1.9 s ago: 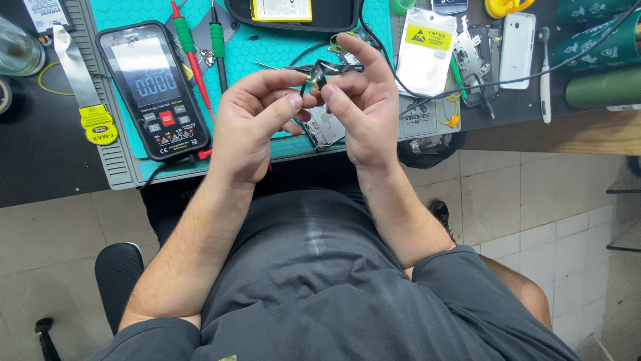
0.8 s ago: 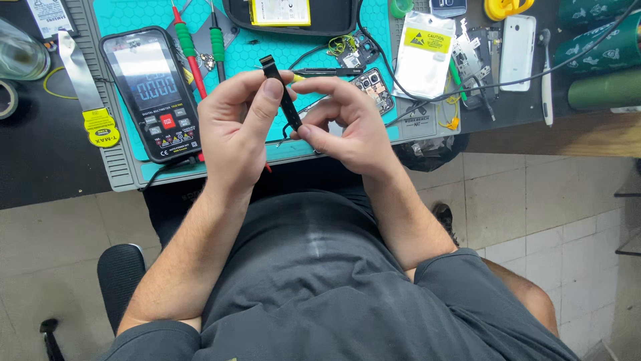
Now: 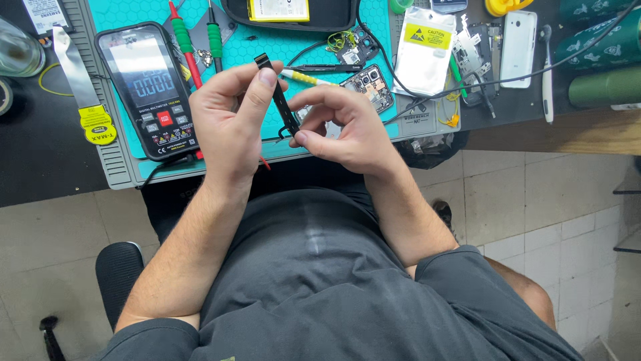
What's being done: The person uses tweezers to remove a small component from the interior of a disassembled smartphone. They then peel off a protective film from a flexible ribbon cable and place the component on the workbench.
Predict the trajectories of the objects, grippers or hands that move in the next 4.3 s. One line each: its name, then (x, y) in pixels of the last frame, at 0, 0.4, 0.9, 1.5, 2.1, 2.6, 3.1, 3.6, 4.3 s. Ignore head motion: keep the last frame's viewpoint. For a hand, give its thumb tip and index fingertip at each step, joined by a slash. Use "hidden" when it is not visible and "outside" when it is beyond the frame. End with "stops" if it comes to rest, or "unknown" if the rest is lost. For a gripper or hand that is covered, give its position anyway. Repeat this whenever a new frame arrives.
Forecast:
black flex ribbon cable: (282, 106) (274, 114) (308, 190) (319, 197) (315, 186) (272, 158) (288, 164) (298, 182) (312, 178)
left hand: (269, 72)/(280, 73) (267, 82)/(272, 101) (309, 195)/(306, 217) (317, 198)/(317, 219) (314, 187)/(319, 204) (253, 130)/(250, 137) (272, 145)/(251, 131) (289, 169)/(270, 169) (305, 174)/(308, 186)
right hand: (296, 135)/(290, 107) (292, 145)/(298, 125) (311, 194)/(309, 184) (324, 200)/(319, 185) (322, 187)/(319, 174) (300, 191)/(300, 159) (311, 161)/(316, 154) (315, 192)/(309, 170) (315, 179)/(315, 176)

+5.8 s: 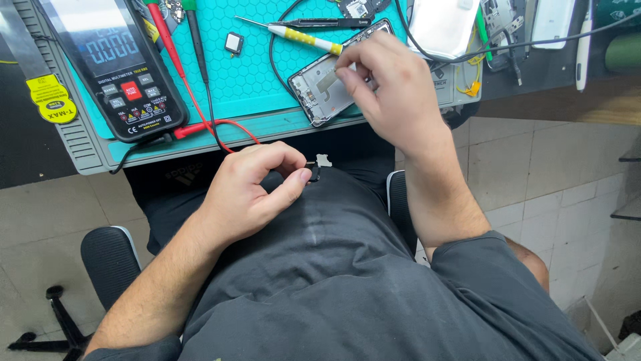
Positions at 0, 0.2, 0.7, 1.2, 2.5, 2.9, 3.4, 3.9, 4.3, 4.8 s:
black flex ribbon cable: (314, 172) (315, 174) (313, 173) (313, 174) (321, 174) (320, 173) (317, 168) (279, 128) (274, 122) (274, 122)
black tweezers: (325, 22) (325, 22) (325, 22) hidden (390, 34) (394, 27) (396, 28) (402, 36) (347, 120) (290, 147)
left hand: (306, 173)/(302, 177) (307, 175)/(303, 177) (302, 175)/(301, 177) (302, 176)/(300, 178) (312, 177)/(310, 178) (310, 176)/(308, 178) (308, 170)/(305, 173) (277, 128)/(267, 138) (239, 82)/(239, 73) (114, 76)/(253, 60)
right hand: (343, 67)/(343, 69) (329, 33)/(338, 42) (325, 16)/(324, 12) outside (397, 32)/(389, 20) (399, 27)/(396, 20) (396, 33)/(392, 21) (398, 45)/(390, 44) (346, 138)/(344, 129) (300, 161)/(294, 151)

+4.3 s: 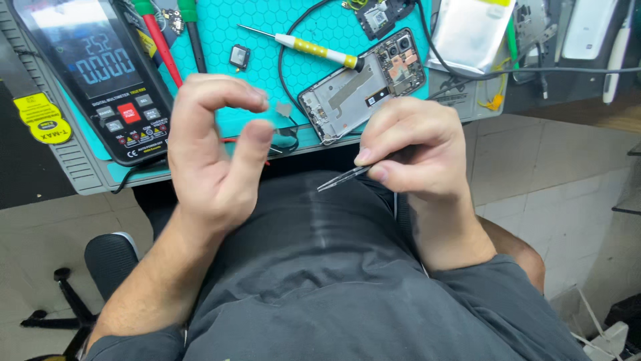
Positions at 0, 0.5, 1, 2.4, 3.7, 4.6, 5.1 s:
black tweezers: (373, 167) (314, 188) (324, 195) (352, 205) (387, 183) (355, 190) (351, 192)
tiny black component: hidden hidden (238, 194) (307, 178) (330, 178) (311, 201) (310, 201)
left hand: (253, 118)/(251, 101) (112, 123)/(272, 108) (103, 121)/(262, 104) (193, 109)/(333, 99) (235, 102)/(383, 103) (230, 109)/(382, 113) (234, 110)/(382, 115)
right hand: (365, 170)/(363, 158) (314, 189)/(308, 179) (324, 195)/(319, 185) (364, 211)/(350, 194) (385, 188)/(383, 174) (353, 191)/(358, 186) (350, 192)/(354, 188)

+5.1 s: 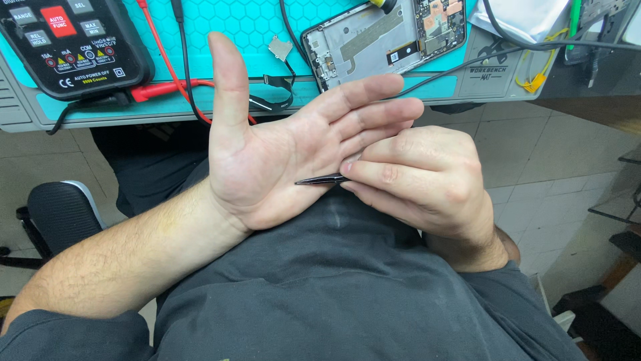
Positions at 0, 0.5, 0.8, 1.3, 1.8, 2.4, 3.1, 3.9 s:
black tweezers: (347, 176) (348, 174) (354, 168) (358, 165) (357, 165) (359, 163) (377, 165) (383, 116)
tiny black component: (295, 183) (297, 178) (299, 170) (303, 160) (300, 159) (300, 159) (295, 155) hidden
left hand: (206, 51)/(398, 85) (209, 51)/(397, 85) (211, 57)/(399, 87) (225, 62)/(398, 93) (220, 58)/(395, 89) (215, 58)/(392, 87) (208, 48)/(390, 75) (321, 101)/(371, 84)
right hand: (346, 177)/(351, 172) (346, 176)/(351, 166) (348, 171)/(357, 163) (355, 162)/(355, 160) (352, 163)/(354, 160) (357, 159)/(359, 157) (369, 159)/(369, 158) (382, 120)/(386, 111)

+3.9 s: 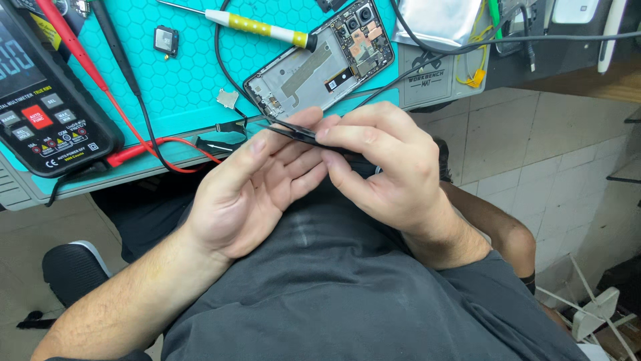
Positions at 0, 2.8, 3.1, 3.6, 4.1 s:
black tweezers: (322, 141) (301, 156) (304, 155) (300, 157) (299, 164)
small metal phone part: hidden hidden (341, 92) (308, 126) (307, 134)
left hand: (263, 140)/(313, 114) (254, 138)/(303, 125) (258, 136)/(305, 125) (257, 140)/(304, 126) (262, 141)/(305, 134)
right hand: (325, 144)/(322, 137) outside/(353, 20) (353, 78)/(345, 81) (314, 116)/(317, 126) (308, 126)/(312, 130)

